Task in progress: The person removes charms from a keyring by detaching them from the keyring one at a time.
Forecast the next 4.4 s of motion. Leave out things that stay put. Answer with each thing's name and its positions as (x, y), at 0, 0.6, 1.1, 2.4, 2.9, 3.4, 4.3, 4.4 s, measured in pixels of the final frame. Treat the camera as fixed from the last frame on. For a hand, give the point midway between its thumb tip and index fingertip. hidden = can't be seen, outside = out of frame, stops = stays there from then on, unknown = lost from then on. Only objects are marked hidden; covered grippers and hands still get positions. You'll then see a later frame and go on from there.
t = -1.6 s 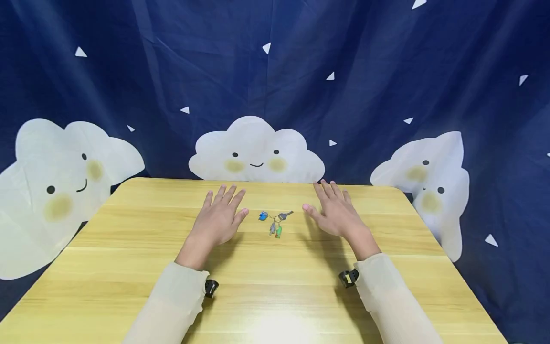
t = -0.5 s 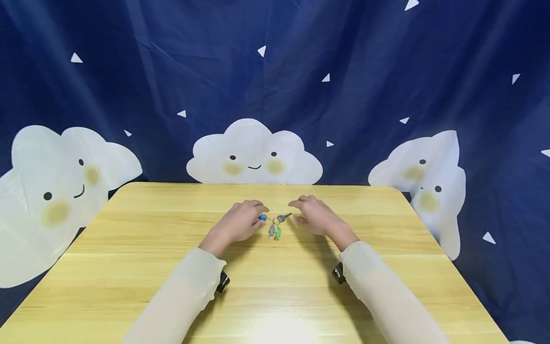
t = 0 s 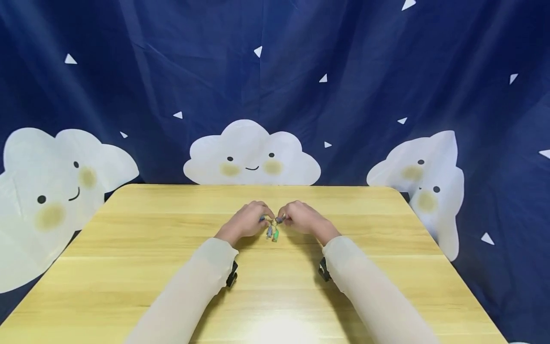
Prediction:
keyring with key and blue and gray charms: (272, 225) (271, 226) (272, 222) (271, 197) (273, 196) (274, 197) (268, 201) (268, 201)
green charm: (276, 235) (275, 235) (274, 231) (275, 204) (275, 207) (278, 208) (262, 212) (262, 212)
left hand: (269, 223) (271, 226) (270, 219) (269, 189) (269, 187) (272, 187) (264, 191) (264, 191)
right hand: (280, 222) (276, 226) (275, 221) (276, 192) (278, 192) (278, 192) (271, 197) (271, 198)

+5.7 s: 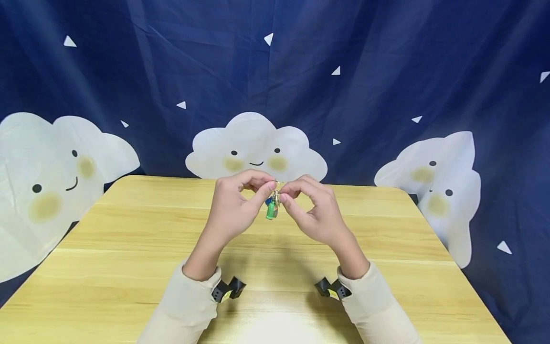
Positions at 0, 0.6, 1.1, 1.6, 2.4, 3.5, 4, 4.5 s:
green charm: (271, 210) (274, 211) (283, 207) (283, 208) (273, 212) (281, 210) stops
left hand: (273, 185) (276, 185) (277, 196) (280, 199) (270, 183) (274, 187) stops

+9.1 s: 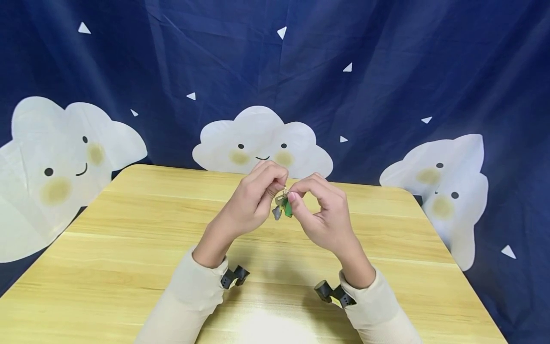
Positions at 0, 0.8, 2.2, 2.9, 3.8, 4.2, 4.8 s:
keyring with key and blue and gray charms: (280, 201) (284, 206) (283, 207) (287, 209) (289, 207) (289, 203) (290, 197)
green charm: (289, 209) (294, 217) (291, 218) (299, 218) (299, 212) (298, 205) (297, 203)
left hand: (281, 187) (288, 192) (285, 193) (291, 195) stops

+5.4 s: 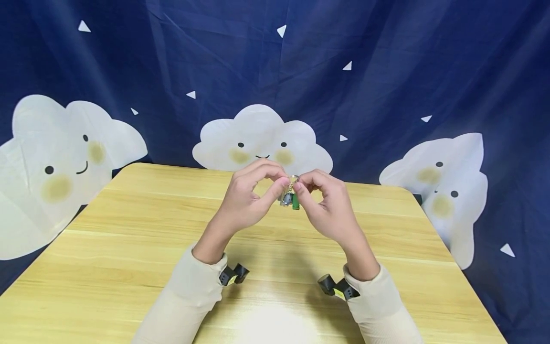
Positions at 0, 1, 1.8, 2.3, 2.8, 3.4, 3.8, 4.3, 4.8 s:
keyring with key and blue and gray charms: (288, 192) (286, 191) (288, 189) (286, 189) (287, 190) (285, 186) (278, 183) (278, 187) (280, 190)
green charm: (296, 202) (295, 201) (295, 199) (293, 198) (292, 197) (291, 196) (293, 195) (314, 208) (313, 214)
left hand: (286, 184) (282, 173) (284, 173) (283, 174) (283, 175) (278, 170) (271, 165) (273, 168) (276, 170)

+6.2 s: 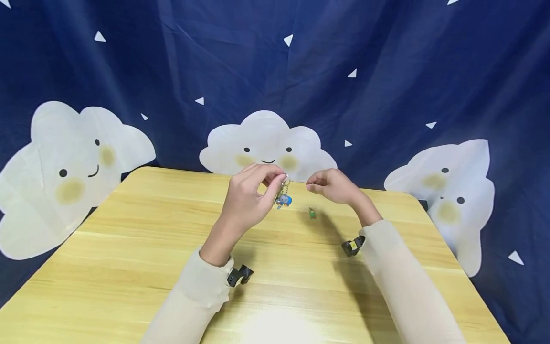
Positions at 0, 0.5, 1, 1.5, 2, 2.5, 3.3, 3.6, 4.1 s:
keyring with key and blue and gray charms: (284, 193) (286, 194) (288, 195) (291, 197) (293, 199) (294, 206) stops
left hand: (282, 175) (283, 176) (285, 178) (288, 180) (292, 185) (294, 191) (291, 192) stops
right hand: (307, 188) (300, 191) (292, 195) (295, 192) (297, 196) (299, 203) (295, 204) (295, 202) (298, 199)

